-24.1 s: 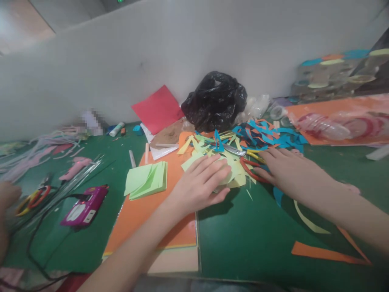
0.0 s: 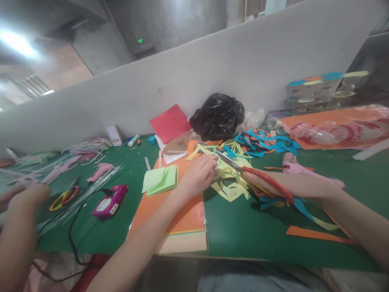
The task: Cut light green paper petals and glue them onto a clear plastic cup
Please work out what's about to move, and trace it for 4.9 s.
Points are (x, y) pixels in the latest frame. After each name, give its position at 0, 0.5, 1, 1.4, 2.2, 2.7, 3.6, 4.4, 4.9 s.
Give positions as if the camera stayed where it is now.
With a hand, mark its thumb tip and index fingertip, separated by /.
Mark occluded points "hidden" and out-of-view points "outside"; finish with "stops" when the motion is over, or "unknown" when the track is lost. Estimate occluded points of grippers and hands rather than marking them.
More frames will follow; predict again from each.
light green paper petal: (221, 165) (220, 165) (215, 160) hidden hidden (209, 157) (203, 142) (220, 127) (209, 125)
clear plastic cup: hidden hidden (209, 172) hidden hidden (209, 170) (207, 151) (224, 136) (212, 133)
left hand: (211, 168)/(218, 169) (211, 168)/(218, 169) (215, 169)/(216, 152) (218, 171)/(222, 159) (215, 169)/(223, 159) (215, 169)/(211, 147) (210, 147)/(202, 134) (224, 133)/(216, 120) (215, 130)/(206, 120)

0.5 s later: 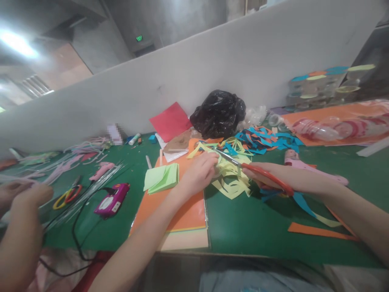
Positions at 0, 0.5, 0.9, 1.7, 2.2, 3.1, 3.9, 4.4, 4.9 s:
light green paper petal: (221, 163) (215, 157) hidden hidden (210, 155) (204, 140) (221, 124) (210, 123) (203, 124)
clear plastic cup: hidden (210, 170) hidden hidden (210, 167) (208, 148) (225, 133) (213, 131) (207, 132)
left hand: (212, 166)/(219, 166) (216, 166)/(217, 150) (219, 169)/(223, 157) (216, 167)/(223, 156) (216, 167)/(212, 145) (210, 144)/(203, 132) (225, 130)/(216, 117) (215, 127)/(207, 117) (208, 128)/(201, 117)

